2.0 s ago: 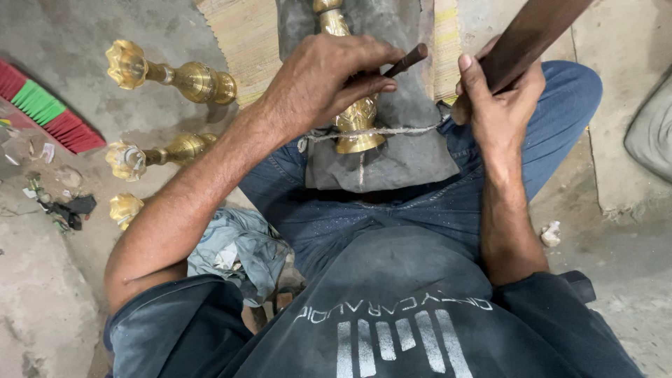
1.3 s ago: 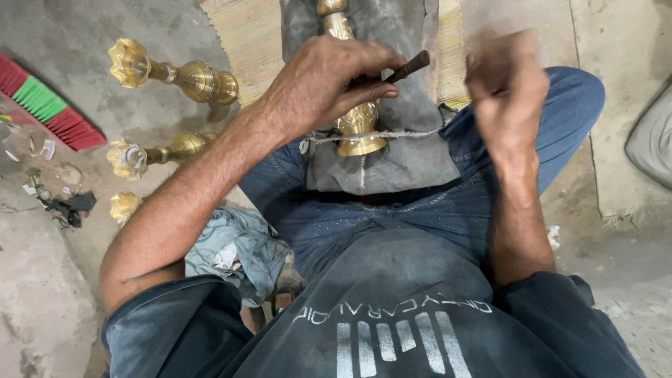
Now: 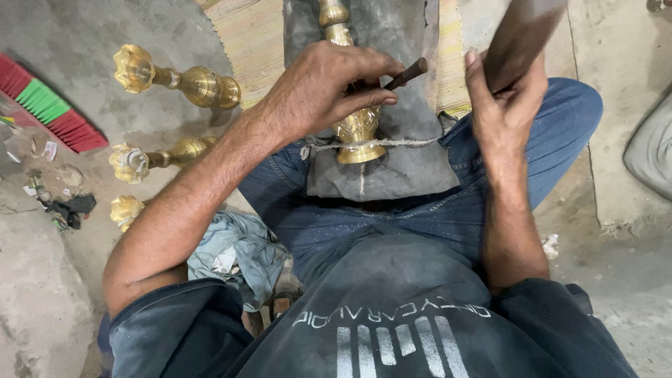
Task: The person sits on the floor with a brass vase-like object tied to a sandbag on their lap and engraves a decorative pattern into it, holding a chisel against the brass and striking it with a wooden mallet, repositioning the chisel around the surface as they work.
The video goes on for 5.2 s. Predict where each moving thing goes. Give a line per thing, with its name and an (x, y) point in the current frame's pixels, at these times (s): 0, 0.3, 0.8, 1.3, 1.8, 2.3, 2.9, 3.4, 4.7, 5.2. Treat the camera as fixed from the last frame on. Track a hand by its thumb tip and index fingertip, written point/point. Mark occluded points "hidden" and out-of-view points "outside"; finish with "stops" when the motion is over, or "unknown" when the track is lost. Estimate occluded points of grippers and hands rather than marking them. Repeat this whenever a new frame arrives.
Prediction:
dark metal chisel: (403, 78) (398, 79) (398, 79) (401, 75) (399, 79) (400, 73) (395, 73) (395, 76) (390, 75) (390, 71)
wooden mallet stick: (519, 44) (461, 65) (467, 62) (511, 62) (507, 58) (488, 65) (515, 58) (523, 43) (457, 56) (463, 51)
right hand: (476, 61)/(498, 52) (473, 70)/(481, 70) (477, 74)/(494, 71) (480, 62)/(502, 57) (469, 71)/(490, 67) (489, 77)/(495, 66) (475, 58)/(508, 53) (480, 63)/(508, 50) (476, 63)/(495, 51) (476, 61)/(495, 43)

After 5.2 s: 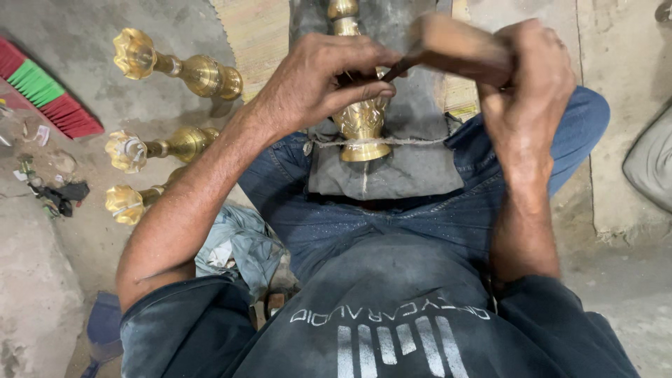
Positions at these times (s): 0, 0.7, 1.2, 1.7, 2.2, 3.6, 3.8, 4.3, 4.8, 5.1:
dark metal chisel: (397, 69) (396, 69) (392, 63) (388, 71) (391, 66) (388, 58) (388, 61) (387, 55) (386, 57) (386, 52)
wooden mallet stick: (470, 53) (525, 45) (523, 41) (459, 52) (472, 42) (527, 27) (516, 27) (506, 25) (499, 34) (466, 27)
left hand: (387, 97)/(400, 61) (386, 96)/(396, 59) (383, 93)/(394, 61) (382, 97)/(390, 67) (382, 93)/(389, 55) (383, 85)/(392, 51) (377, 88)/(387, 57) (382, 83)/(389, 54) (381, 86)/(389, 53) (381, 80)/(386, 57)
right hand: (484, 63)/(503, 45) (484, 59)/(510, 48) (492, 63)/(507, 48) (493, 69)/(504, 54) (506, 69)/(511, 50) (486, 48)/(514, 36) (509, 63)/(522, 34) (500, 62)/(506, 32) (509, 63)/(512, 35) (506, 55)/(514, 30)

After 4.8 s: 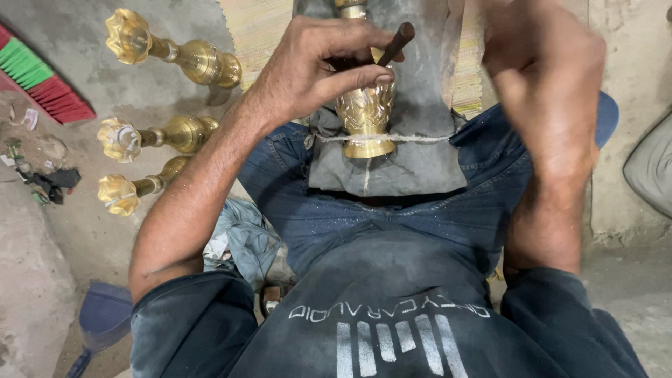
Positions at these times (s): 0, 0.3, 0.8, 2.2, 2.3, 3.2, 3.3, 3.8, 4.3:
dark metal chisel: (392, 49) (392, 44) (387, 51) (389, 43) (389, 41) (389, 46) (381, 55) (385, 46) (379, 42)
wooden mallet stick: (509, 29) (476, 20) (468, 25) (467, 18) (531, 18) (532, 20) (459, 31) (463, 25) (470, 29)
left hand: (385, 80)/(395, 45) (386, 74)/(392, 49) (380, 74)/(390, 43) (384, 72)/(391, 40) (382, 74)/(387, 44) (378, 76)/(389, 47) (378, 76)/(385, 44) (377, 72)/(386, 47) (374, 69)/(383, 40)
right hand: (518, 61)/(523, 31) (515, 52)/(525, 26) (511, 52)/(512, 28) (509, 42)/(517, 25) (500, 38)/(519, 41) (497, 41)/(525, 30) (496, 49)/(511, 31) (499, 37)/(521, 40) (505, 56)/(518, 27)

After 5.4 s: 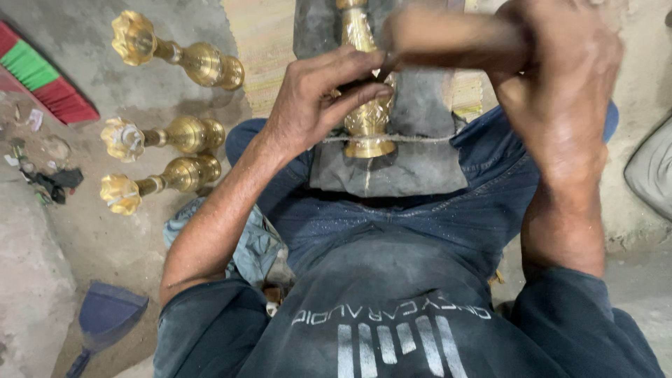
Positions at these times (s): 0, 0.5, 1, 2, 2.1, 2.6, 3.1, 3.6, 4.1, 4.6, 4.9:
dark metal chisel: (384, 71) (387, 64) (382, 73) (380, 68) (386, 54) (383, 58) (386, 49) (383, 41) (385, 35) (381, 46) (316, 12)
wooden mallet stick: (467, 42) (489, 24) (457, 37) (460, 35) (488, 19) (467, 28) (477, 16) (470, 22) (493, 12) (460, 14) (382, 45)
left hand: (382, 95)/(384, 58) (383, 93)/(389, 54) (380, 91)/(382, 60) (380, 85)/(384, 53) (380, 84)/(385, 54) (380, 86)/(389, 53) (381, 80)/(385, 42) (380, 70)/(388, 37) (374, 66)/(383, 37) (383, 68)/(387, 44) outside
right hand: (520, 68)/(517, 32) (516, 65)/(520, 32) (517, 51)/(520, 13) (528, 60)/(525, 20) (527, 63)/(528, 19) (528, 56)/(529, 24) (525, 53)/(527, 23) (518, 57)/(521, 27) (516, 33)/(525, 25) (520, 31)/(521, 9) (371, 107)/(396, 25)

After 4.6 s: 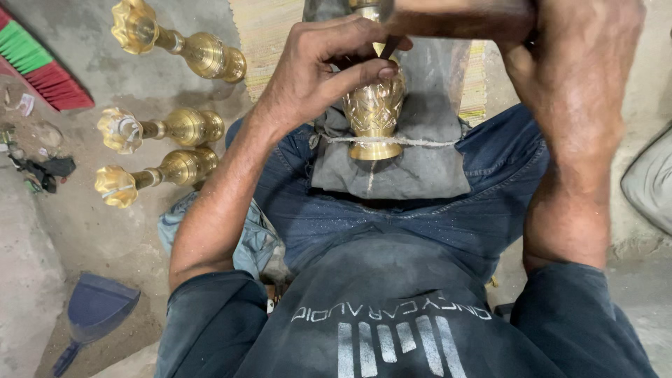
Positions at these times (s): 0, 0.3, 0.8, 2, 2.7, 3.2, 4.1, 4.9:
dark metal chisel: (390, 46) (324, 8) outside (352, 68) (362, 80) (361, 76) (367, 59) (367, 62)
wooden mallet stick: (469, 18) (389, 45) (404, 41) (388, 3) (391, 32) (388, 27) outside outside
left hand: (390, 69)/(396, 45) outside outside (369, 89)/(347, 67) (371, 96)/(359, 72) (372, 90)/(355, 67) (376, 86)/(360, 52) (376, 88)/(361, 59)
right hand: (529, 38)/(532, 16) (375, 107)/(405, 26) (396, 105)/(410, 35) outside (475, 7)/outside (467, 2)/outside (470, 1)/outside outside

